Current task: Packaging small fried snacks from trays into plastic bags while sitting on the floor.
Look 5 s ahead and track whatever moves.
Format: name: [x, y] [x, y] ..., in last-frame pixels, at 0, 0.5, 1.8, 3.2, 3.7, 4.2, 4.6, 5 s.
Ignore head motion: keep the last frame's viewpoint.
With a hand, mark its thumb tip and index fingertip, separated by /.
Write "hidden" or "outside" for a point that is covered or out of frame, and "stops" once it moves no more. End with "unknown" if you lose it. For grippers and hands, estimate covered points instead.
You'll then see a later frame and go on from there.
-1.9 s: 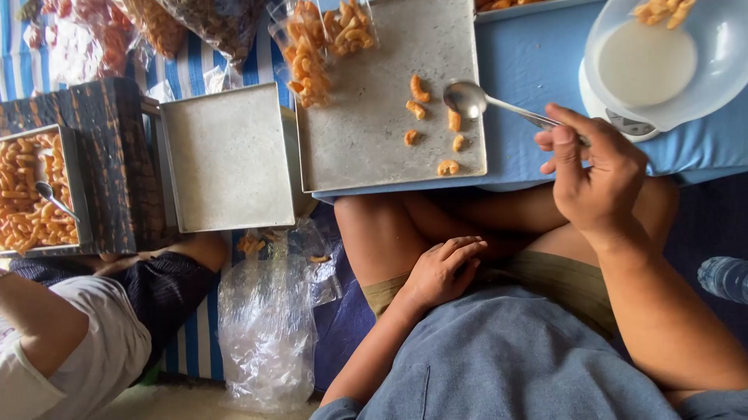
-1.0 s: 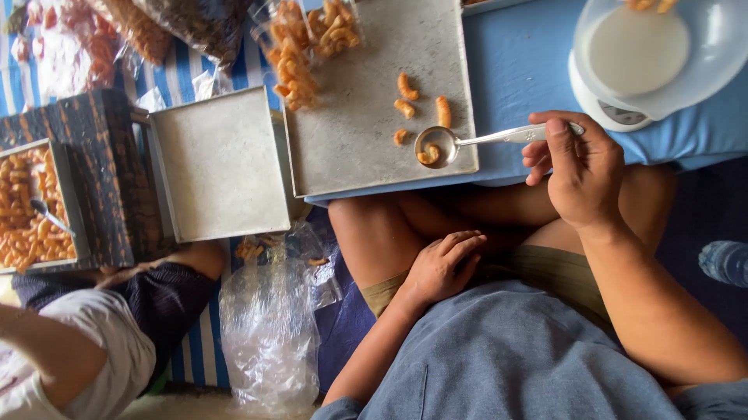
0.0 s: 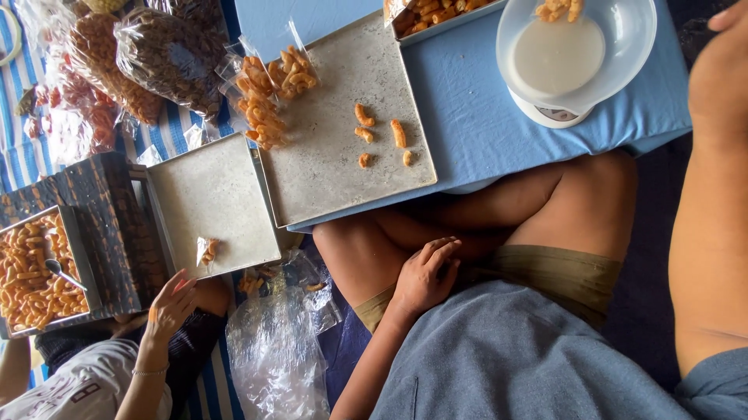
metal spoon: hidden hidden [472, 151] [357, 100] [356, 92] [359, 99] [377, 120] [387, 154]
small bunch of loose fried snacks: [380, 136] [380, 136] [380, 136] [380, 136] [380, 136] [380, 136] [381, 153] [389, 155]
left hand: [456, 260]/[457, 242] [464, 262]/[461, 244] [465, 270]/[467, 264] [398, 269]/[378, 262] [384, 263]/[378, 257] [379, 264]/[375, 255] stops

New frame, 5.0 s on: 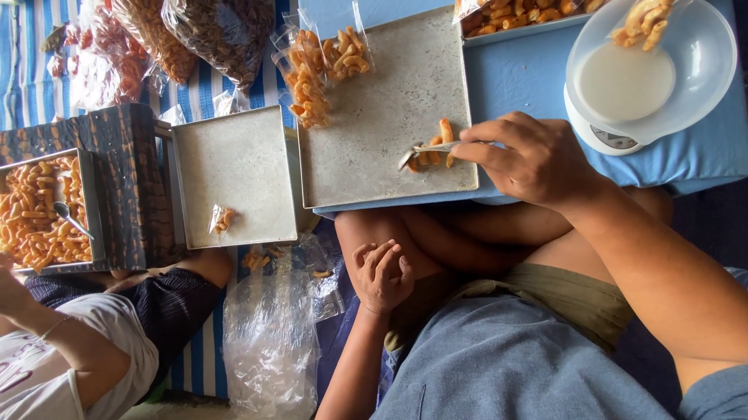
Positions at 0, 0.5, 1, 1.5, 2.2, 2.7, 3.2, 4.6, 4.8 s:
metal spoon: [435, 148] [483, 119] [554, 127] [549, 145] [533, 162] stops
small clear bag of fried snacks: [644, 22] [644, 22] [644, 22] [644, 22] [644, 22] [651, 22] [657, 21] [463, 276] [465, 277]
left hand: [403, 257]/[400, 244] [404, 258]/[403, 246] [405, 257]/[406, 245] [408, 256]/[409, 246] [405, 257]/[406, 246] [401, 255]/[403, 245] [403, 253]/[404, 243] [466, 292]/[462, 260] [472, 295]/[465, 260]
right hand: [477, 141]/[459, 155] [534, 133]/[514, 132] [595, 182]/[593, 171] [543, 200]/[561, 186] [529, 226]/[542, 203] unknown

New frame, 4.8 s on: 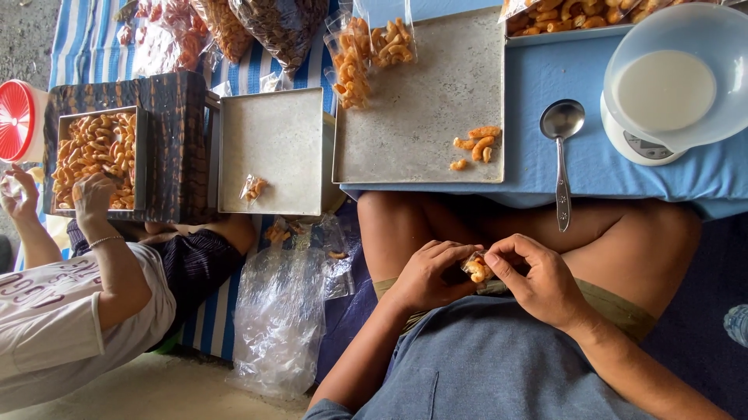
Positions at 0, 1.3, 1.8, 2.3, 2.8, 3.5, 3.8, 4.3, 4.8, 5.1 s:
small clear bag of fried snacks: [477, 268] [450, 239] [450, 261] [368, 237] [329, 235] [327, 172] [333, 142] [342, 117] [354, 115] [337, 116]
left hand: [482, 285]/[479, 250] [467, 252]/[455, 229] [466, 275]/[454, 255] [381, 242]/[366, 235] [346, 234]/[326, 233] [341, 174]/[316, 165] [348, 147]/[324, 136] [349, 124]/[334, 111] [354, 127]/[344, 107] [336, 123]/[325, 102]
right hand: [490, 254]/[487, 259] [496, 278]/[494, 273] [494, 282]/[491, 276] [497, 278]/[492, 273] [490, 276]/[485, 273] [493, 273]/[489, 270] [493, 271]/[490, 268] [495, 267]/[494, 264] stops

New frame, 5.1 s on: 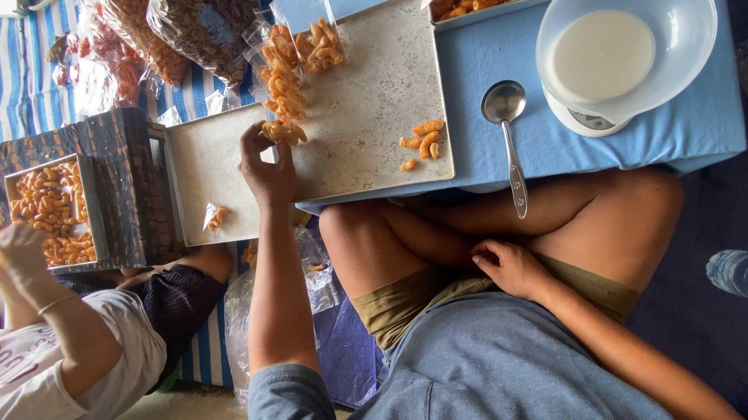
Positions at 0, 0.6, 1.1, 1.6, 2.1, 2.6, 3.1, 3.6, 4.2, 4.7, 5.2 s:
left hand: [281, 142]/[264, 124] [287, 134]/[266, 117] [265, 211]/[240, 204] [236, 262]/[215, 262] [227, 228]/[204, 217] [260, 231]/[238, 222] [372, 339]/[370, 336] outside/[385, 383] [235, 245]/[203, 237] [221, 228]/[201, 232] [214, 232]/[207, 235]
right hand: [474, 253]/[473, 250] [475, 253]/[473, 250] [468, 261]/[468, 256] [456, 264]/[460, 264] [456, 263]/[460, 262] [459, 260]/[460, 265] stops

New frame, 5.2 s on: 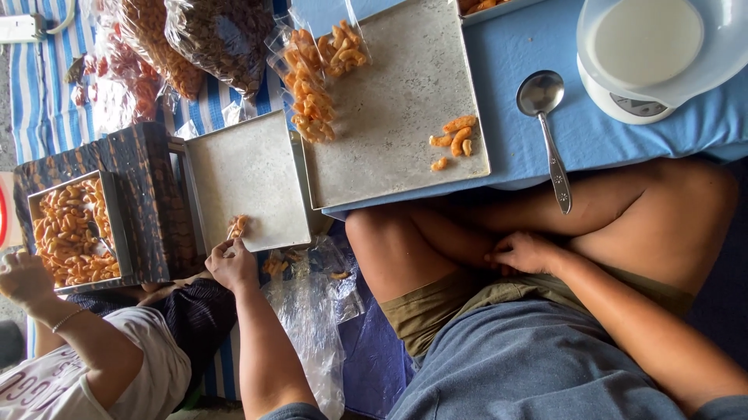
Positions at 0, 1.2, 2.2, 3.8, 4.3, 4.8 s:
small clear bag of fried snacks: [237, 228] [551, 286] [536, 305] hidden hidden hidden
left hand: [237, 240]/[231, 243] [513, 300]/[522, 292] [506, 298]/[495, 258] [517, 295]/[515, 275] [314, 249]/[291, 247] [343, 263]/[329, 258]
right hand: [489, 258]/[492, 268] [529, 288]/[501, 225] [509, 305]/[505, 281] unknown

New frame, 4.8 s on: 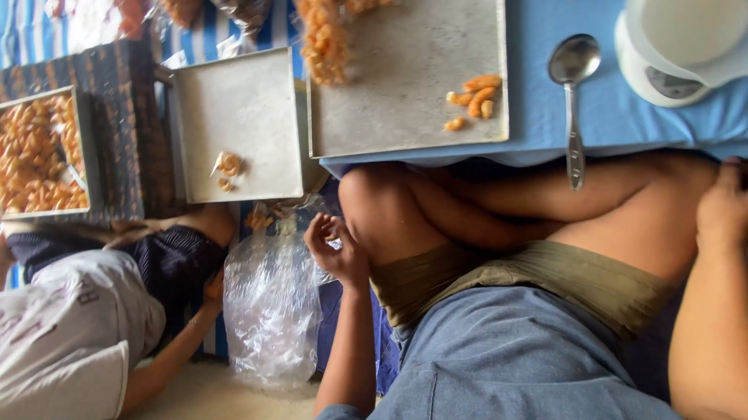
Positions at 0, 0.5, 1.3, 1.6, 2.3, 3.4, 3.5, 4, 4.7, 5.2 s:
left hand: [335, 222]/[322, 215] [364, 216]/[360, 211] stops

